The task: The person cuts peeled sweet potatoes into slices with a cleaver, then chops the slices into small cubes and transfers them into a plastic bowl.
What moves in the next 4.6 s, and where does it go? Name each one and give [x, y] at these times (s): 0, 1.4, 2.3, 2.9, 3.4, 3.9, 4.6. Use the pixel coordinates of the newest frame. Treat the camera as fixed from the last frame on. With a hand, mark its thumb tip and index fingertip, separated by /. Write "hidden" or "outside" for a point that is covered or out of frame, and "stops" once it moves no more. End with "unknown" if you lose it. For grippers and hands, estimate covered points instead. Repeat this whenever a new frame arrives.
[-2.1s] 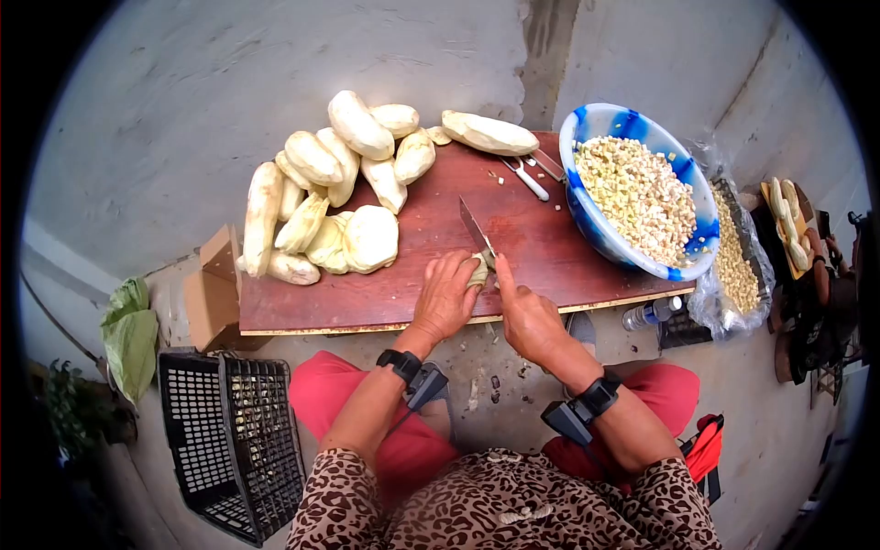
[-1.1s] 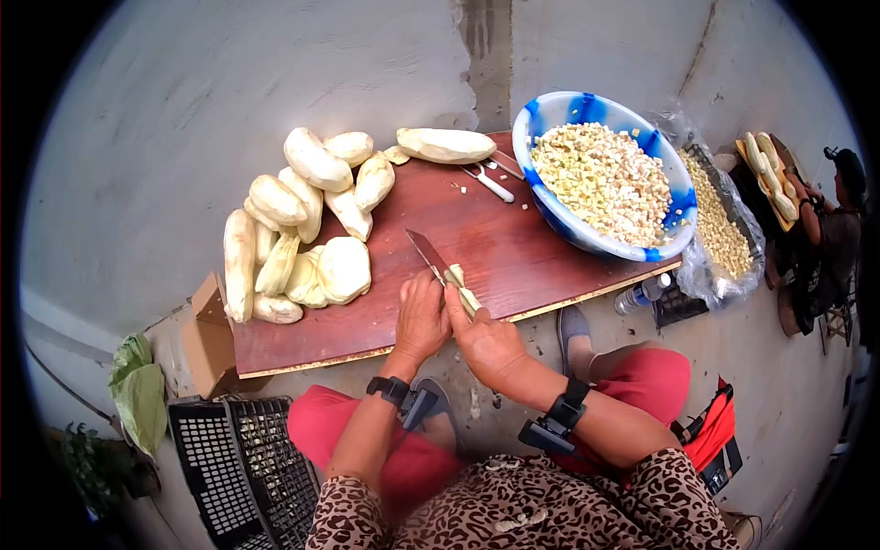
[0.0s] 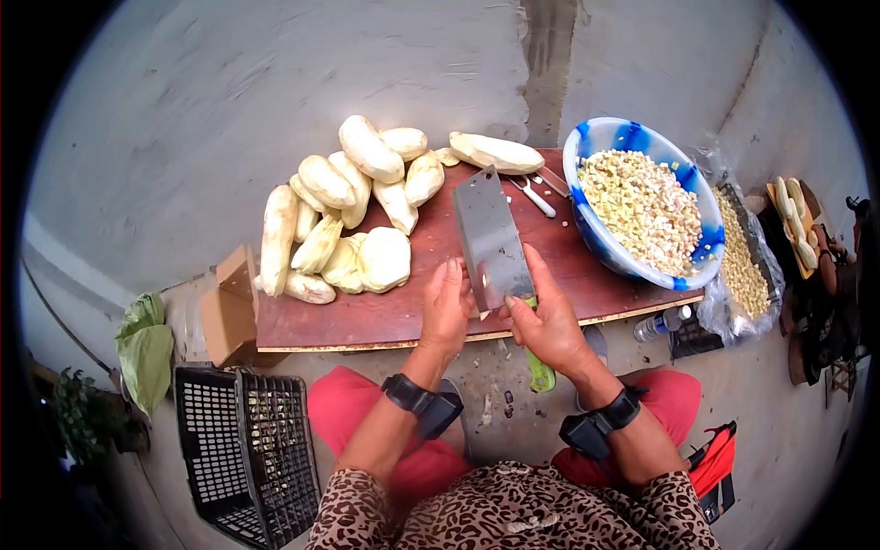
cleaver with green handle: [496, 254] [517, 261] [480, 266] [483, 263] [484, 261] [484, 263] [479, 274]
left hand: [449, 260]/[473, 259] [478, 304]/[474, 269] [481, 308]/[480, 282] [482, 309]/[482, 281] [474, 306]/[469, 281] [483, 314]/[472, 283] [480, 316]/[470, 287]
right hand: [507, 302]/[525, 244] [528, 310]/[546, 254] [513, 344]/[507, 287] [511, 332]/[507, 277] [514, 335]/[513, 275] [514, 327]/[515, 274] [512, 340]/[511, 287]

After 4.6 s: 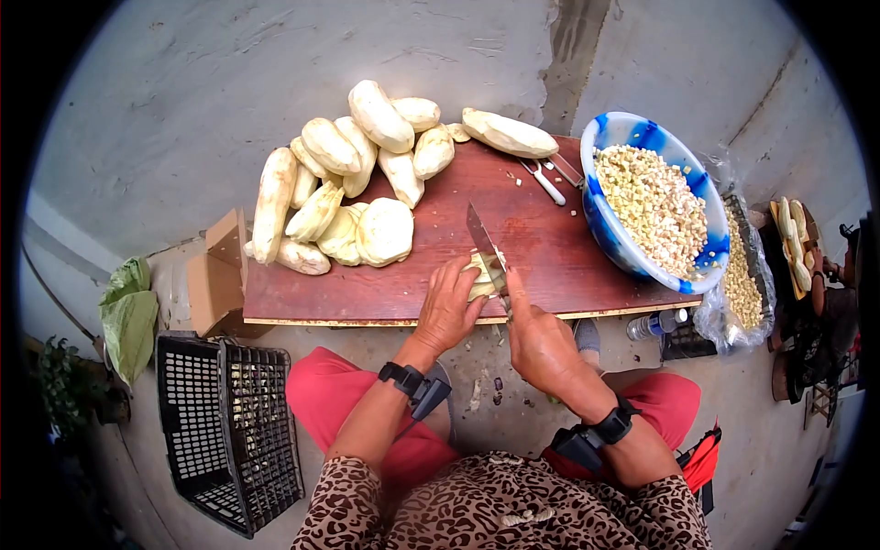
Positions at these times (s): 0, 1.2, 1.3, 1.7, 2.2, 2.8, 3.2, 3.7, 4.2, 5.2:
cleaver with green handle: [490, 256] [483, 253] [481, 251] [481, 252] [483, 251] [475, 255] [474, 263] [467, 253] [473, 261] [461, 256]
right hand: [518, 327]/[522, 272] [504, 326]/[508, 266] [503, 325]/[507, 265] [503, 326]/[506, 266] [513, 319]/[514, 264] [509, 331]/[507, 270] [511, 335]/[506, 272] [498, 329]/[493, 267] [506, 330]/[503, 269] [494, 335]/[487, 273]

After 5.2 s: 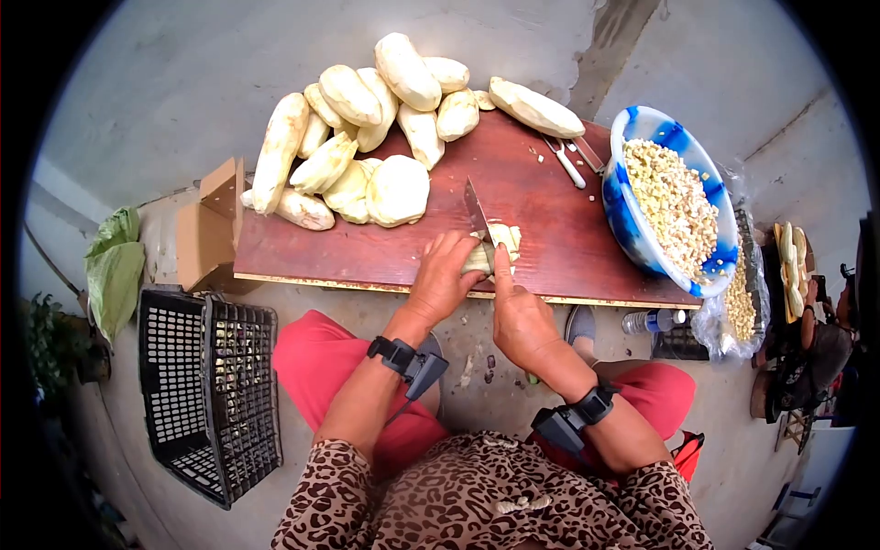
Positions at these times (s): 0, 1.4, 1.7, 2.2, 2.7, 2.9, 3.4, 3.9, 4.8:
cleaver with green handle: [481, 225] [494, 228] [488, 220] [499, 223] [486, 231] [479, 229] [507, 229] [538, 232] [550, 227]
left hand: [479, 276]/[477, 244] [485, 266]/[485, 243] [485, 266]/[485, 243] [483, 273]/[481, 243] [478, 269]/[480, 249] [477, 270]/[480, 254] [474, 261]/[477, 250] [468, 244]/[469, 230] [467, 205]/[476, 208]
right hand: [505, 312]/[507, 247] [525, 310]/[526, 252] [511, 301]/[513, 244] [520, 306]/[528, 244] [516, 310]/[516, 251] [506, 309]/[506, 249] [521, 289]/[540, 232] [542, 269]/[550, 240] [556, 255]/[556, 234]

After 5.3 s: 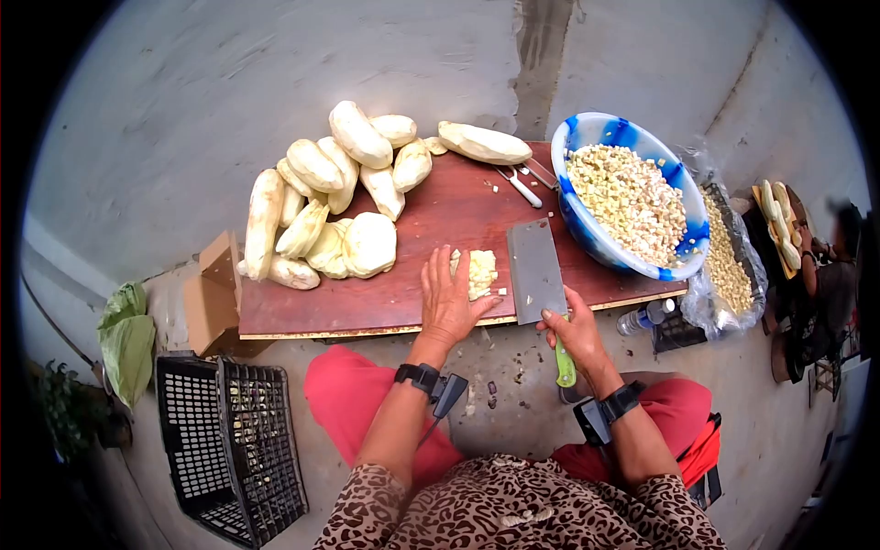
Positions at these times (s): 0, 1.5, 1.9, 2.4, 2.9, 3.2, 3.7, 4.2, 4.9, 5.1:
cleaver with green handle: [539, 278] [574, 222] [678, 196] [674, 200] [692, 200] [701, 203] [656, 194] [562, 212] [534, 216] [531, 217]
bunch of cut sweet potato strips: [478, 272] [560, 180] [651, 174] hidden hidden hidden hidden hidden hidden hidden
left hand: [494, 298]/[462, 250] [575, 194]/[549, 160] [638, 191]/[642, 165] [629, 206]/[656, 176] [618, 205]/[622, 193] [629, 209]/[631, 202] [589, 207]/[590, 199] [440, 256]/[438, 226] [394, 264]/[368, 216] [395, 265]/[368, 217]
right hand: [544, 310]/[550, 286] [563, 254]/[566, 223] [668, 235]/[691, 203] [667, 250]/[688, 215] [684, 251]/[703, 219] [701, 236]/[694, 220] [673, 224]/[661, 226] [578, 232]/[572, 236] [543, 237]/[535, 236] [540, 239]/[531, 239]

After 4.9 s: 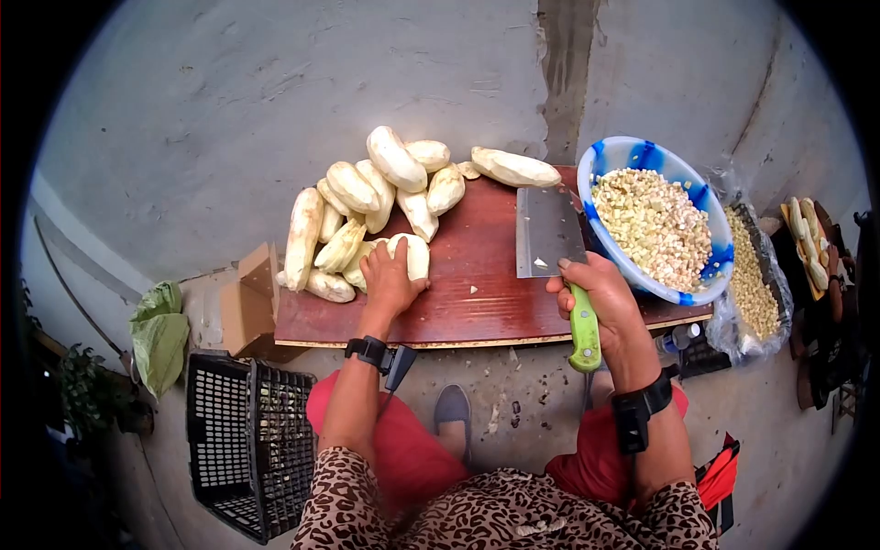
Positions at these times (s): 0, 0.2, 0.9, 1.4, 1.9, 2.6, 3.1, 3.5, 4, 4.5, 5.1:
cleaver with green handle: [553, 242] [550, 243] [541, 245] [536, 250] [540, 252] [538, 264] [550, 275] [543, 282] [535, 280] [526, 288] [528, 281]
small stack of sweet potato slices: [407, 257] [408, 259] [464, 290] [466, 289] [496, 295] [498, 304] [504, 302] [509, 298] stops
left hand: [425, 283]/[402, 237] [426, 284]/[402, 238] [464, 308]/[436, 262] [466, 311]/[451, 268] [492, 305]/[477, 272] [457, 304]/[462, 289] [497, 334]/[486, 307] [515, 331]/[501, 308] [526, 312]/[524, 287] stops
right hand: [560, 262]/[554, 261] [557, 264]/[551, 264] [546, 270]/[544, 267] [545, 278]/[543, 272] [549, 289]/[552, 284] [552, 300]/[559, 297] [563, 308]/[575, 301] [559, 321]/[567, 315] [554, 327]/[562, 322] [547, 333]/[554, 324] [547, 329]/[552, 322]

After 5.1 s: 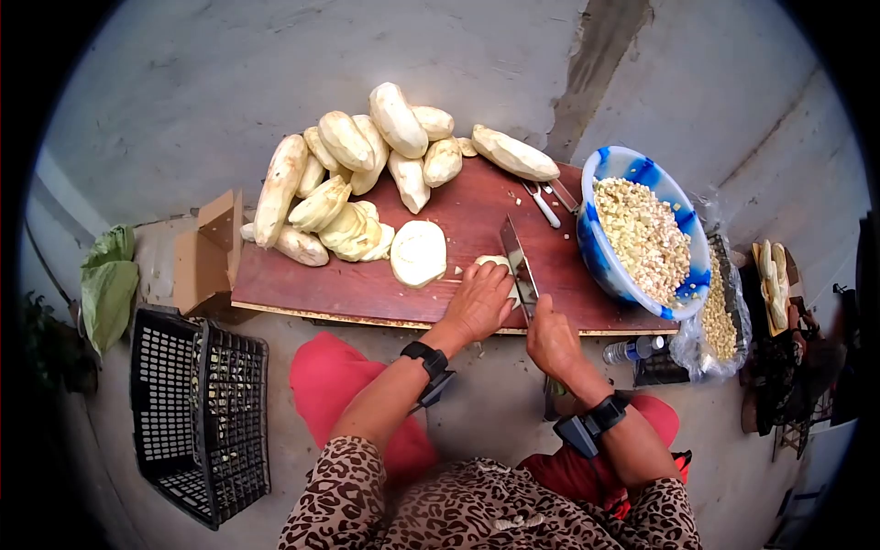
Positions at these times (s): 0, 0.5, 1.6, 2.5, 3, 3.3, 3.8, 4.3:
cleaver with green handle: [521, 271] [518, 277] [508, 270] [507, 273] [500, 253] [505, 254] [504, 278] [496, 252]
left hand: [510, 304]/[512, 279] [510, 304]/[510, 283] [501, 302]/[502, 287] [501, 301]/[499, 291] [496, 305]/[498, 290] [495, 306]/[498, 287] [496, 305]/[496, 291] [489, 310]/[495, 289]
right hand: [534, 323]/[541, 316] [537, 333]/[542, 322] [523, 327]/[530, 315] [525, 326]/[532, 317] [510, 315]/[520, 302] [513, 315]/[525, 305] [520, 333]/[528, 325] [504, 312]/[515, 300]

